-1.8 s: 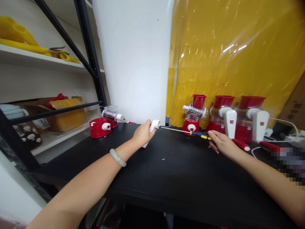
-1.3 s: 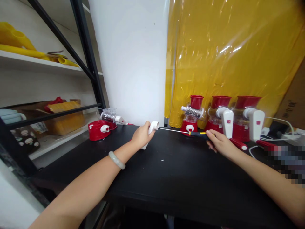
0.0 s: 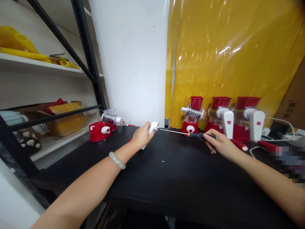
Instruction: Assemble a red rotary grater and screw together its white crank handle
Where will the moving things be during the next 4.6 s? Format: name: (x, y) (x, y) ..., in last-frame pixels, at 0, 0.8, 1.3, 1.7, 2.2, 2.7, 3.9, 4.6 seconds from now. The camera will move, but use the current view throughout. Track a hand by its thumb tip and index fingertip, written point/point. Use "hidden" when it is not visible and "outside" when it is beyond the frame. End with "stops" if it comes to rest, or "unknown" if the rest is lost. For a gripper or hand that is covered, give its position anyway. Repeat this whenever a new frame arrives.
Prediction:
right hand: (203, 135)/(206, 139) (204, 132)/(203, 142) (204, 133)/(206, 141) (202, 139)/(203, 131) (205, 132)/(203, 134) (206, 131)/(209, 143) (202, 134)/(205, 138) (203, 136)/(202, 135)

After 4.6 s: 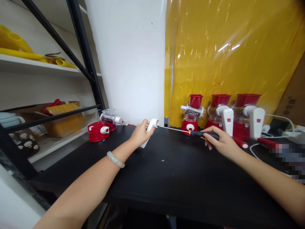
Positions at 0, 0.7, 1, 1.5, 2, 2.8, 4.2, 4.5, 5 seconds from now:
white crank handle: (149, 129) (149, 128) (149, 128) (152, 127) (149, 129) (151, 133) (158, 140) stops
black and yellow screwdriver: (190, 132) (189, 131) (190, 131) (192, 133) (190, 130) (202, 136) (199, 142) stops
left hand: (154, 129)/(150, 128) (154, 128)/(150, 126) (154, 129)/(150, 127) (154, 128)/(150, 126) (153, 128)/(150, 126) (155, 134)/(153, 131) (163, 164)/(161, 160) (164, 164)/(162, 161) (166, 160)/(163, 159)
right hand: (203, 134)/(202, 134) (205, 129)/(206, 129) (203, 136)/(205, 132) (205, 129)/(216, 146) (203, 134)/(205, 130) (215, 123)/(220, 133) (209, 128)/(215, 138) stops

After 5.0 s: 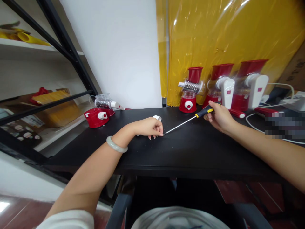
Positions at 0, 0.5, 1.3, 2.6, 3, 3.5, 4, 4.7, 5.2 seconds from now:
white crank handle: (154, 118) (154, 118) (154, 118) (151, 116) (152, 118) (153, 120) (153, 121) (152, 122) (149, 124)
black and yellow screwdriver: (196, 116) (196, 116) (196, 115) (198, 107) (196, 107) (193, 109) (193, 110) (192, 110) (188, 109)
left hand: (164, 136)/(161, 136) (164, 135)/(161, 135) (165, 135)/(161, 135) (153, 116)/(151, 118) (154, 116)/(154, 120) (154, 119)/(155, 121) (154, 120)/(154, 122) (155, 120)/(154, 119) (153, 119)/(151, 119)
right hand: (207, 101)/(213, 111) (209, 100)/(214, 110) (209, 100)/(213, 110) (220, 97)/(218, 101) (217, 99)/(215, 101) (213, 101)/(212, 102) (212, 102)/(210, 103) (211, 102)/(210, 103) (210, 101)/(208, 101)

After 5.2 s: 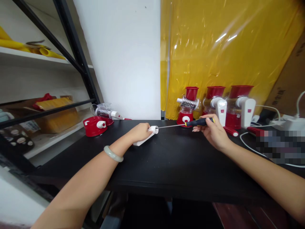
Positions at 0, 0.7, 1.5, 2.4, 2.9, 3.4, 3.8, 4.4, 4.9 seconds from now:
black and yellow screwdriver: (186, 125) (185, 124) (183, 127) (178, 128) stops
right hand: (206, 119)/(204, 119) (205, 120)/(202, 122) (198, 126)/(195, 123) (195, 132)/(197, 122) (193, 129)/(195, 128) (192, 129)/(194, 131) (192, 129)/(196, 132) (194, 127)/(193, 125) (195, 125)/(198, 132)

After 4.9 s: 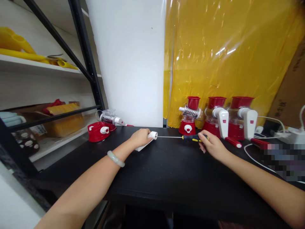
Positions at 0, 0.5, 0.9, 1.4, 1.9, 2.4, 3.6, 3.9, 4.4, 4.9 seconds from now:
white crank handle: (148, 141) (151, 128) (153, 129) (153, 130) (152, 130) (151, 131) (150, 129) stops
black and yellow screwdriver: (183, 137) (190, 129) (188, 131) (188, 131) (187, 131) (184, 134) (184, 132) stops
left hand: (152, 138)/(151, 136) (151, 127)/(153, 126) (153, 128)/(154, 128) (153, 129)/(154, 129) (152, 129)/(153, 127) (153, 132)/(152, 131) (152, 131)/(151, 130) stops
right hand: (197, 134)/(201, 141) (210, 133)/(208, 132) (208, 134)/(207, 133) (207, 134)/(206, 133) (204, 136)/(204, 132) (200, 139)/(200, 135) (200, 135)/(203, 137) (199, 135)/(201, 129) (199, 134)/(202, 128) (200, 134)/(201, 130)

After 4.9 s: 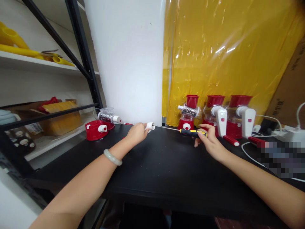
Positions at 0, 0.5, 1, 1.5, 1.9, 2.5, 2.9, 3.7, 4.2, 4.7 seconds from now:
right hand: (199, 132)/(199, 129) (197, 131)/(196, 132) (197, 132)/(200, 138) (197, 132)/(200, 138) (198, 134)/(200, 127) (199, 134)/(201, 126) (201, 130)/(201, 133) (197, 136)/(199, 127) (198, 133)/(198, 129) (198, 130)/(201, 136)

